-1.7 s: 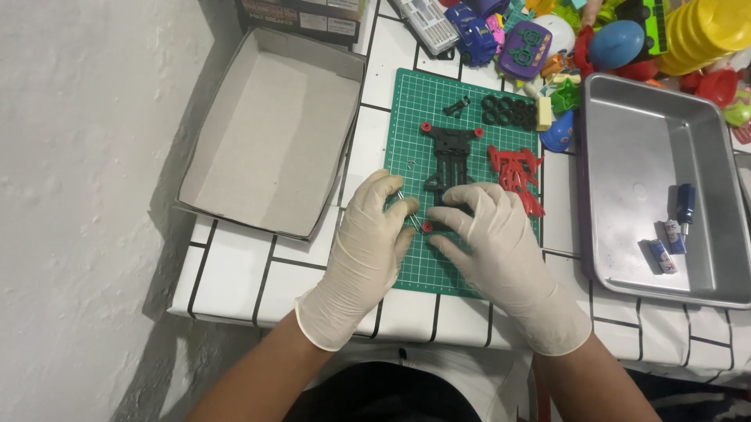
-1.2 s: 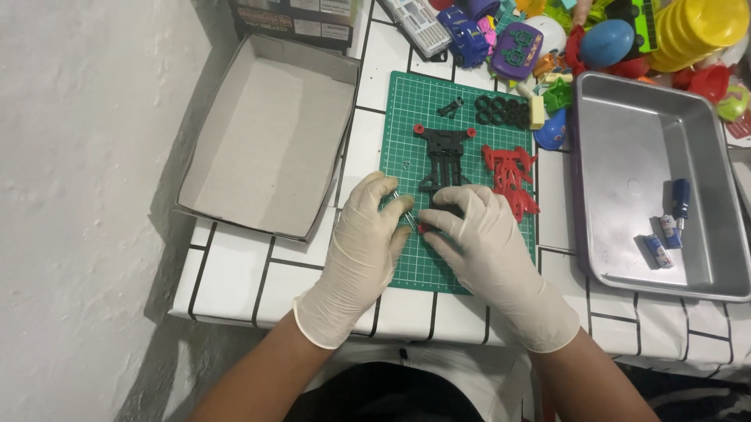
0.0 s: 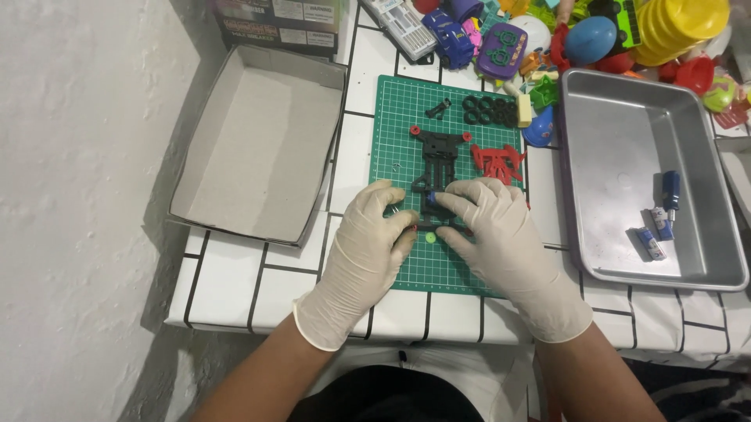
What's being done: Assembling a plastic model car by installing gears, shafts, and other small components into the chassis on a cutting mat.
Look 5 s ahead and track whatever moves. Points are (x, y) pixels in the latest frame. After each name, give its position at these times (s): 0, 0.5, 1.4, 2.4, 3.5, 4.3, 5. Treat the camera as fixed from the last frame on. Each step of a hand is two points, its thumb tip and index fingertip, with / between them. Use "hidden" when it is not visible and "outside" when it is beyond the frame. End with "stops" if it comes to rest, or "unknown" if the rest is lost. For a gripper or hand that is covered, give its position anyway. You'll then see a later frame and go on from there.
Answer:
left hand: (417, 231)/(414, 220) (413, 230)/(418, 218) (408, 94)/(413, 55) (410, 111)/(425, 95) (477, 153)/(472, 120) (459, 191)/(442, 131) (458, 190)/(440, 131)
right hand: (442, 232)/(439, 201) (443, 230)/(437, 199) (409, 165)/(420, 164) (434, 149)/(432, 145) (478, 147)/(485, 142) (464, 137)/(464, 132) (456, 134)/(455, 132)

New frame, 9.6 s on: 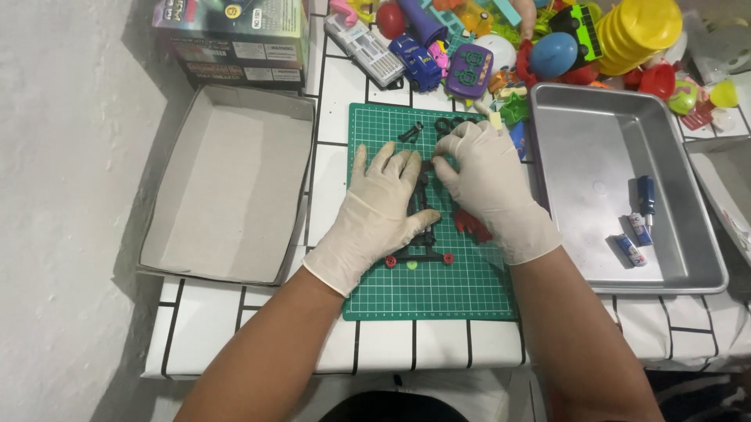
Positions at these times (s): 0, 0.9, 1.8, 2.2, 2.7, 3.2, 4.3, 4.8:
black model car chassis with red rollers: (421, 203) (416, 239) (416, 173) (416, 181) (413, 182) (416, 183) stops
left hand: (437, 214)/(417, 155) (350, 145)/(331, 96) (443, 246)/(438, 202) (442, 246)/(439, 213) (443, 244)/(440, 213) (444, 233)/(442, 208) (440, 221)/(440, 200) (444, 221)/(445, 202)
right hand: (433, 158)/(439, 156) (384, 194)/(373, 190) (402, 150)/(401, 149) (390, 152)/(393, 152) (391, 156)/(397, 152) (421, 158)/(406, 149) (394, 153)/(397, 149) (393, 144)/(399, 141)

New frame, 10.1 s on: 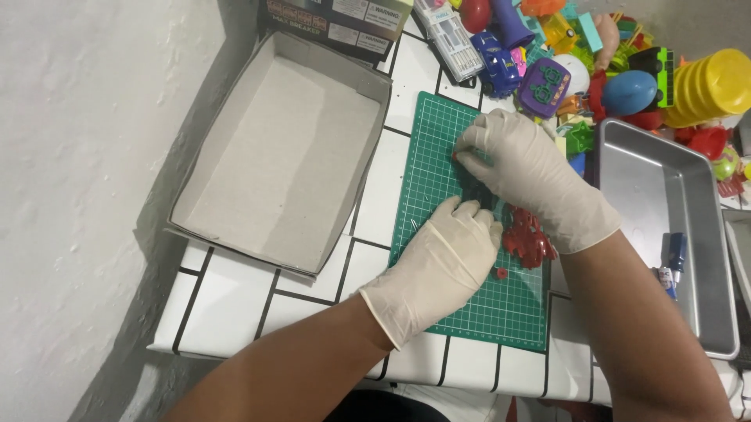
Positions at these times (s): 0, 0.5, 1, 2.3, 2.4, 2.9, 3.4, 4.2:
black model car chassis with red rollers: (476, 193) (487, 256) (487, 256) (487, 256) (487, 256) (485, 191) stops
left hand: (501, 252)/(501, 229) (496, 166)/(499, 126) (492, 161)/(493, 129) (558, 269)/(562, 257) (539, 255)/(548, 235) (478, 269)/(500, 231) (480, 268)/(497, 234) (482, 269)/(493, 239)
right hand: (462, 158)/(458, 150) (461, 175)/(468, 189) (446, 181)/(462, 195) (544, 274)/(551, 263) (537, 271)/(543, 264) (511, 271)/(515, 270) stops

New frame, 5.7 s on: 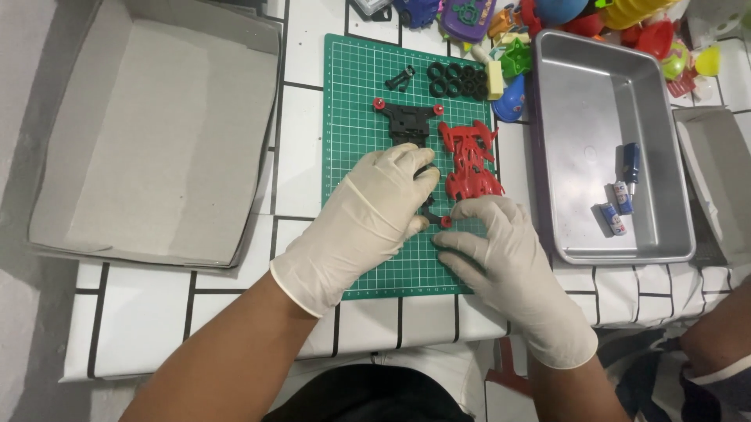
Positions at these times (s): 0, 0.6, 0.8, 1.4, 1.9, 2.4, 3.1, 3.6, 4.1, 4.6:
black model car chassis with red rollers: (408, 137) (411, 137) (412, 138) (410, 138) (399, 139) (393, 139) (395, 137) (400, 136) (405, 136) (408, 137)
right hand: (441, 254)/(440, 239) (443, 252)/(440, 245) (449, 257)/(452, 246) (456, 242)/(453, 239) (455, 219)/(452, 213) (448, 219)/(447, 213) (448, 222)/(450, 217) (441, 221)/(457, 221) (441, 214)/(462, 224) (452, 224)/(451, 212)

